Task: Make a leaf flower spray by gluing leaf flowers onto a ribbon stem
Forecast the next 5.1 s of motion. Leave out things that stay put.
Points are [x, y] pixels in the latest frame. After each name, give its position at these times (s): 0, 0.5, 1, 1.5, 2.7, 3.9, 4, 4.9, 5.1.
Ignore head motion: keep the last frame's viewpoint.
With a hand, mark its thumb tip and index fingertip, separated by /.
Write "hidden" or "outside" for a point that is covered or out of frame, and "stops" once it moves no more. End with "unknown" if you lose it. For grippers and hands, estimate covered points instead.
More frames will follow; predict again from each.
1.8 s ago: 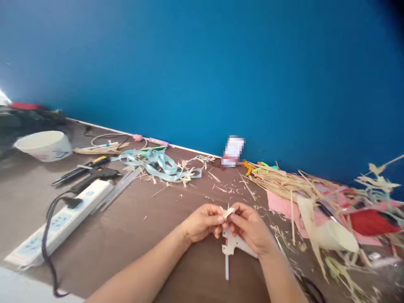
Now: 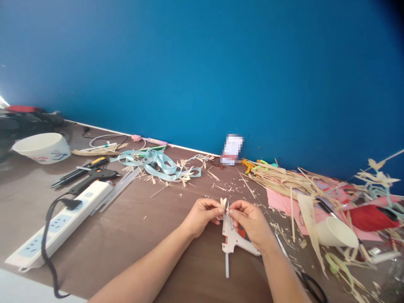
small pale leaf flower: [224, 205] [221, 201] [222, 202] [224, 205] [224, 208] [218, 196] [215, 193] [222, 203] [220, 200]
white hot glue gun: [232, 238] [232, 238] [232, 238] [232, 238] [232, 238] [232, 238] [232, 238] [248, 226] [258, 222]
left hand: [226, 210]/[224, 212] [224, 207]/[223, 208] [225, 208]/[223, 209] [226, 210]/[223, 212] [228, 216]/[227, 217] [222, 202]/[218, 204] [220, 200]/[216, 201] [225, 207]/[223, 210] [223, 204]/[222, 208]
right hand: [228, 209]/[229, 211] [229, 210]/[224, 210] [231, 207]/[231, 208] [229, 209]/[229, 210] [227, 211]/[228, 212] [247, 218]/[246, 209] [247, 239]/[243, 223] [250, 232]/[244, 225] [258, 230]/[249, 223]

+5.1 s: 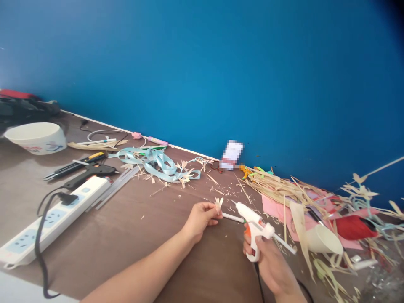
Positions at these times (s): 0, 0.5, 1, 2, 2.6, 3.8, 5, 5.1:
white hot glue gun: [256, 226] [252, 232] [246, 238] [242, 246] [243, 248] [242, 253] stops
right hand: [256, 234]/[247, 227] [249, 237]/[242, 239] [239, 241]/[240, 236] [241, 248]/[241, 238] [243, 250]/[241, 240] [250, 251]/[243, 243] [247, 252]/[241, 242] [245, 252]/[241, 242]

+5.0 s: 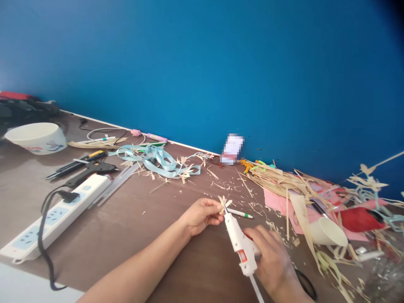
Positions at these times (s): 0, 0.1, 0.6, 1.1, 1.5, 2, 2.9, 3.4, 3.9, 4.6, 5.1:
small pale leaf flower: [225, 203] [225, 203] [225, 203] [225, 203] [225, 203] [225, 203] [225, 203] [225, 204] [218, 193] [224, 198] [227, 202]
white hot glue gun: [242, 245] [242, 247] [242, 244] [244, 244] [242, 246] [242, 247] [242, 247] [241, 246] [236, 228] [240, 230] [244, 239]
left hand: [225, 207]/[223, 212] [225, 206]/[223, 212] [225, 206]/[224, 212] [225, 207]/[224, 212] [225, 207]/[224, 212] [225, 207]/[223, 212] [225, 206]/[223, 211] [226, 207]/[223, 211] [218, 196]/[217, 200] [225, 202]/[223, 207] [227, 205]/[228, 210]
right hand: [248, 246]/[242, 236] [246, 246]/[242, 236] [248, 245]/[242, 236] [245, 244]/[243, 237] [248, 245]/[242, 236] [254, 248]/[243, 237] [259, 250]/[243, 236] [261, 252]/[243, 233] [246, 238]/[239, 223] [248, 224]/[243, 218] [228, 205]/[227, 206]

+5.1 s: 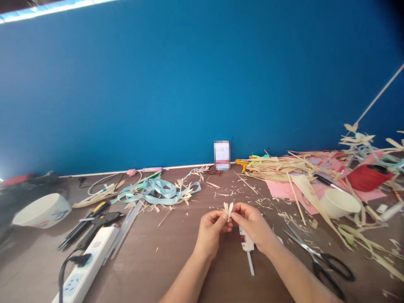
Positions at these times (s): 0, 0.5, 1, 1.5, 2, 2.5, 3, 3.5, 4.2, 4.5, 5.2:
small pale leaf flower: [229, 210] [230, 213] [234, 219] [231, 215] [231, 216] [233, 225] [238, 232] [237, 234] [241, 228] [240, 233] [233, 224]
left hand: [229, 214]/[232, 217] [230, 216]/[233, 220] [231, 223]/[237, 223] [231, 220]/[235, 224] [232, 221]/[237, 225] [233, 227]/[239, 230] [236, 234]/[244, 234] [236, 235]/[243, 237] [238, 236]/[245, 231] [239, 236]/[243, 234] [235, 226]/[235, 227]
right hand: [229, 213]/[230, 214] [231, 215]/[234, 217] [236, 220]/[234, 220] [235, 217]/[234, 218] [233, 219]/[238, 222] [235, 225]/[241, 225] [239, 231]/[242, 231] [238, 234]/[241, 234] [240, 229]/[243, 229] [238, 232]/[241, 231] [235, 227]/[239, 225]

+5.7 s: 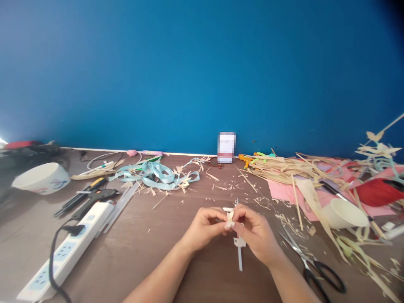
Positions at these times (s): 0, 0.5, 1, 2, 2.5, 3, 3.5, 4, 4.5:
small pale leaf flower: [230, 221] [231, 232] [229, 242] [232, 220] [231, 218] stops
left hand: [232, 226]/[233, 227] [231, 236]/[232, 237] [231, 247]/[234, 250] [228, 223]/[233, 223] [228, 220]/[233, 221] [227, 221]/[234, 223] [226, 215]/[230, 217] [225, 218]/[231, 218] [230, 220]/[233, 222]
right hand: [231, 222]/[235, 228] [231, 234]/[233, 235] [229, 244]/[232, 244] [234, 222]/[233, 228] [234, 220]/[234, 225] [235, 222]/[233, 227] [234, 222]/[234, 215] [234, 217]/[233, 226] [233, 216]/[235, 226]

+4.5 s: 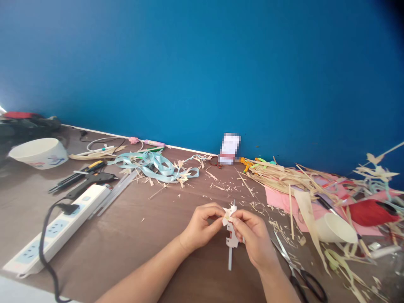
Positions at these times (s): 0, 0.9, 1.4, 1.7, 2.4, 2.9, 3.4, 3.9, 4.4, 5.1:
small pale leaf flower: [228, 217] [226, 220] [226, 219] [226, 218] [226, 216] [231, 238] [230, 239] [230, 240] [230, 241] [230, 236]
left hand: [227, 220]/[230, 222] [225, 222]/[229, 223] [225, 220]/[228, 222] [228, 220]/[229, 222] [227, 221]/[227, 222] [231, 240]/[230, 243] [231, 244]/[233, 245] [230, 243]/[233, 244] [230, 243]/[232, 246] [232, 237]/[233, 240]
right hand: [231, 217]/[231, 226] [229, 220]/[230, 227] [228, 218]/[229, 226] [228, 218]/[232, 225] [241, 213]/[241, 217] [228, 225]/[231, 233] [226, 227]/[229, 230] [222, 226]/[225, 229] [222, 228]/[227, 231] [231, 215]/[229, 224]

